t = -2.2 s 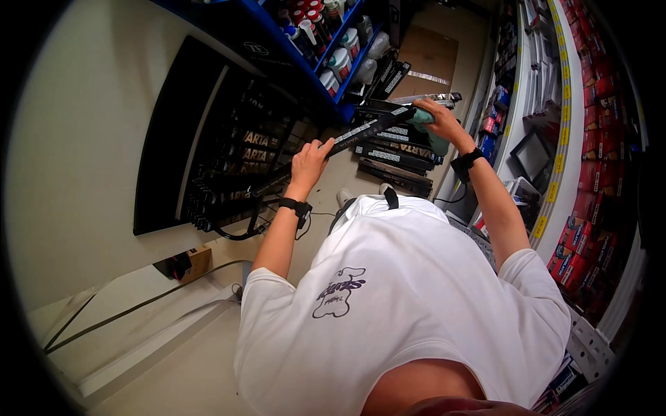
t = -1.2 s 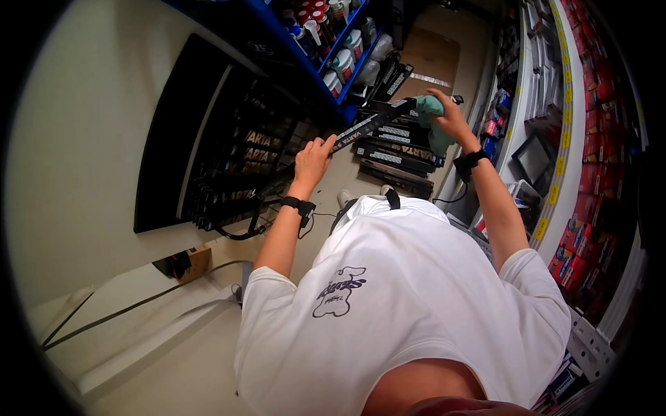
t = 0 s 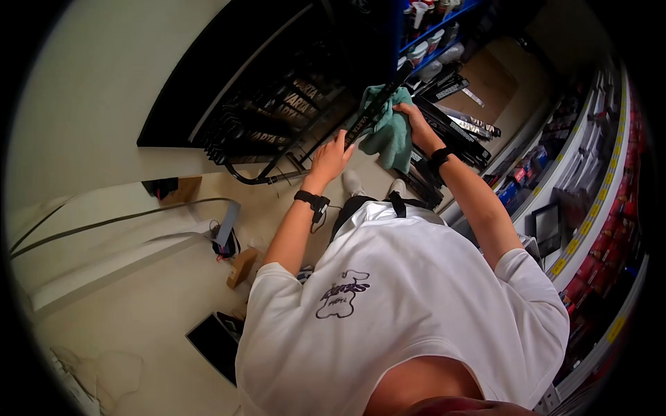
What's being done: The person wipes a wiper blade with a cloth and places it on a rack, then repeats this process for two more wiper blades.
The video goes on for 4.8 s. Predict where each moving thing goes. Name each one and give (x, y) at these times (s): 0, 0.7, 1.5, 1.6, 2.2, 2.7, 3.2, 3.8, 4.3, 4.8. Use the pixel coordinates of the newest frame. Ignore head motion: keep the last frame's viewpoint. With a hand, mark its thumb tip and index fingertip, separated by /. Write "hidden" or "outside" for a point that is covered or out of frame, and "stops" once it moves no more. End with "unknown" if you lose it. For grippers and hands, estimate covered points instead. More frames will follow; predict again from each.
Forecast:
black packaged wiper blade: (359, 125) (308, 142) (308, 146) (310, 146) (307, 147) (310, 148) (304, 159) (311, 146) (334, 140) (351, 117)
green cloth: (388, 127) (362, 109) (358, 99) stops
left hand: (351, 145)/(343, 131) (303, 158)/(295, 144) (308, 164)/(295, 144) (308, 163)/(295, 144) (306, 162)/(294, 141) (308, 161)/(298, 138) (324, 157)/(328, 133) (347, 151)/(351, 134) (368, 151)/(363, 140) (356, 160)/(356, 157)
right hand: (395, 103)/(389, 99) (354, 87)/(362, 75) (357, 89)/(346, 85) (359, 91)/(349, 86) (362, 95)/(354, 87) (364, 92)/(359, 92) (385, 139)/(368, 122) (382, 154)/(374, 141) (386, 160)/(385, 143) (384, 147)/(384, 126)

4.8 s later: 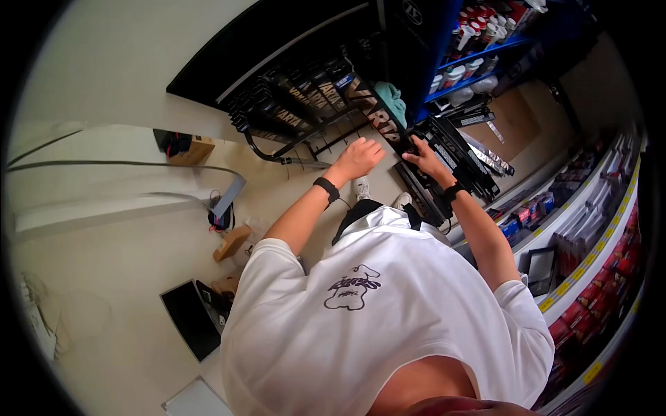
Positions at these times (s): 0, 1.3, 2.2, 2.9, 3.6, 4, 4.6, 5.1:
black packaged wiper blade: (379, 116) (278, 93) (262, 118) (265, 121) (266, 118) (264, 118) (283, 116) hidden
left hand: (375, 156)/(376, 153) (292, 142)/(286, 138) (272, 132)/(267, 125) (272, 130)/(272, 133) (269, 125)/(274, 128) (274, 131)/(277, 131) (292, 137)/(291, 137) (353, 144)/(356, 139)
right hand: (403, 153)/(408, 133) (278, 112)/(278, 104) (266, 125)/(266, 111) (268, 121)/(275, 112) (270, 121)/(276, 118) (277, 123)/(271, 115) (329, 132)/(326, 132) (408, 152)/(404, 150)

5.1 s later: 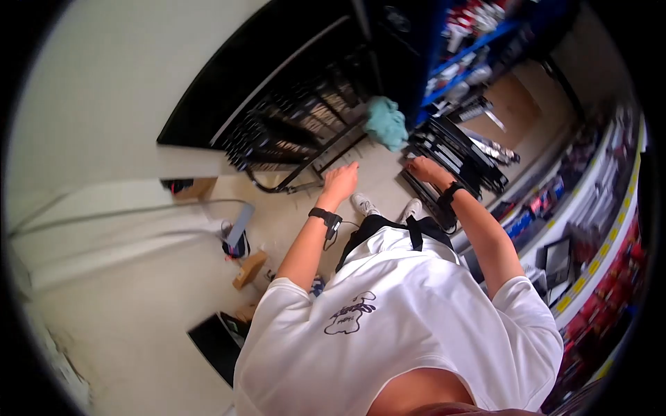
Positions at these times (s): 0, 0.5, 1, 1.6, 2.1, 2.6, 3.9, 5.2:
green cloth: (386, 122) (386, 122) (386, 122) (386, 122) (386, 122) (386, 122) (386, 122) (415, 158)
black packaged wiper blade: hidden (429, 191) (429, 191) (429, 191) (426, 190) (437, 188) (424, 157) (410, 177)
left hand: (353, 170)/(355, 164) (412, 168)/(414, 164) (415, 165)/(417, 163) (411, 164)/(412, 164) (409, 166)/(409, 166) (414, 158)/(414, 158) (383, 185)/(381, 173) (375, 184)/(379, 172)
right hand: (410, 165)/(406, 163) (459, 200)/(457, 196) (458, 200)/(458, 197) (436, 197)/(435, 196) (427, 193)/(428, 192) (447, 190)/(447, 189) (433, 165)/(431, 168) (426, 152)/(423, 139)

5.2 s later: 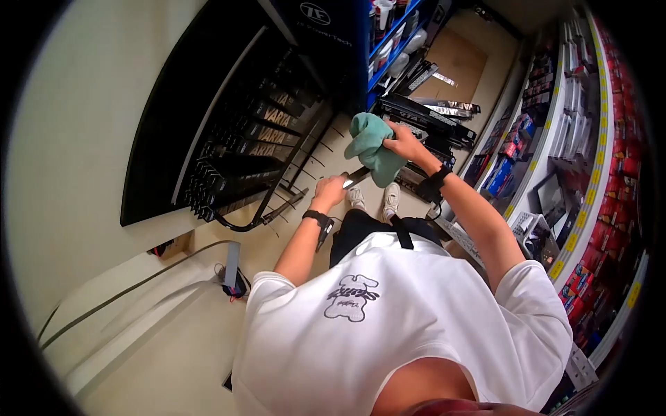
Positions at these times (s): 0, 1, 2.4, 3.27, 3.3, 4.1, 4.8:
green cloth: (375, 148) (409, 142) (455, 128) (384, 143) (386, 144) (445, 147) (419, 130)
black packaged wiper blade: (377, 166) (430, 153) (390, 138) (411, 146) (412, 147) (396, 146) (429, 77)
left hand: (344, 185)/(344, 172) (373, 160)/(382, 152) (342, 153)/(338, 131) (372, 157)/(366, 146) (373, 157)/(369, 147) (374, 147)/(376, 138) (390, 136)/(390, 127)
right hand: (383, 139)/(377, 126) (414, 151)/(411, 145) (456, 143)/(454, 125) (399, 150)/(393, 135) (402, 147)/(399, 138) (438, 163)/(439, 145) (424, 127)/(428, 99)

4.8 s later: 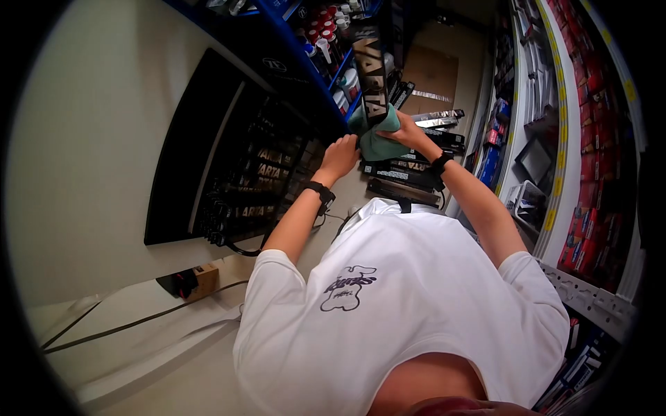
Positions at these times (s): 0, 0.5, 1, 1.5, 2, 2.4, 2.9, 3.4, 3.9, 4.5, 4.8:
green cloth: (379, 136) (387, 130) (375, 110) (404, 125) (436, 120) (412, 120) (364, 135) (351, 154) (362, 144) (355, 130) (328, 130)
black packaged wiper blade: (373, 88) (386, 92) (390, 115) (381, 143) (371, 150) (360, 153) (357, 154) (370, 148) (349, 165) (304, 201) (290, 219)
left hand: (356, 149)/(355, 141) (352, 150)/(344, 138) (350, 150)/(350, 136) (337, 161)/(342, 151) (343, 165)/(329, 158) (341, 169)/(326, 154) (327, 176)/(320, 162) (320, 184)/(320, 164) (318, 197)/(317, 172) (287, 238)/(280, 224) (279, 258)/(272, 252)
right hand: (377, 131)/(377, 107) (394, 118)/(394, 105) (380, 140)/(367, 117) (413, 128)/(407, 122) (440, 123)/(432, 114) (415, 127)/(410, 120) (368, 144)/(358, 130) (347, 167)/(333, 161) (363, 154)/(353, 148) (354, 129)/(347, 124) (327, 129)/(318, 126)

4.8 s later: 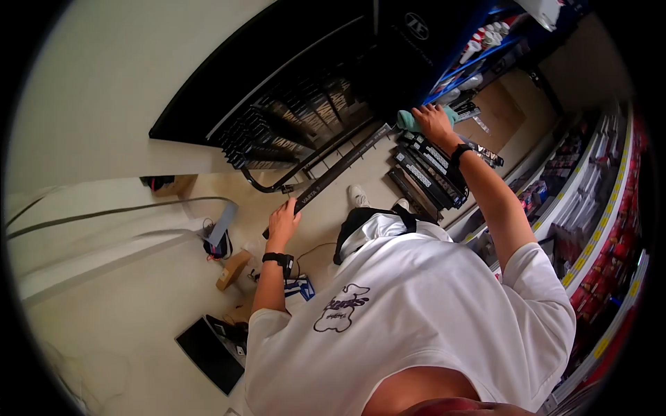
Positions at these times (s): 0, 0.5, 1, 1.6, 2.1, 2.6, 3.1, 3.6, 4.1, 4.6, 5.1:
green cloth: (421, 119) (391, 113) stops
black packaged wiper blade: (331, 176) (323, 193) (330, 189) (336, 196) (327, 207) (322, 193) (329, 196) (326, 191) (316, 175) stops
left hand: (299, 210)/(294, 200) (293, 228)/(287, 219) (305, 231)/(295, 212) (313, 241)/(300, 221) (317, 239)/(309, 229) (313, 224)/(309, 216) (315, 221)/(317, 216) (314, 223)/(316, 217) (317, 212)/(319, 207) (335, 212)/(338, 207) (367, 205)/(372, 202)
right hand: (421, 116)/(414, 107) (396, 130)/(384, 120) (380, 148)/(374, 124) (379, 142)/(374, 129) (338, 177)/(330, 162) (318, 201)/(310, 191) (320, 192)/(317, 191) (320, 185)/(320, 185) (314, 171)/(313, 170) (348, 180)/(342, 174) (417, 193)/(417, 190)

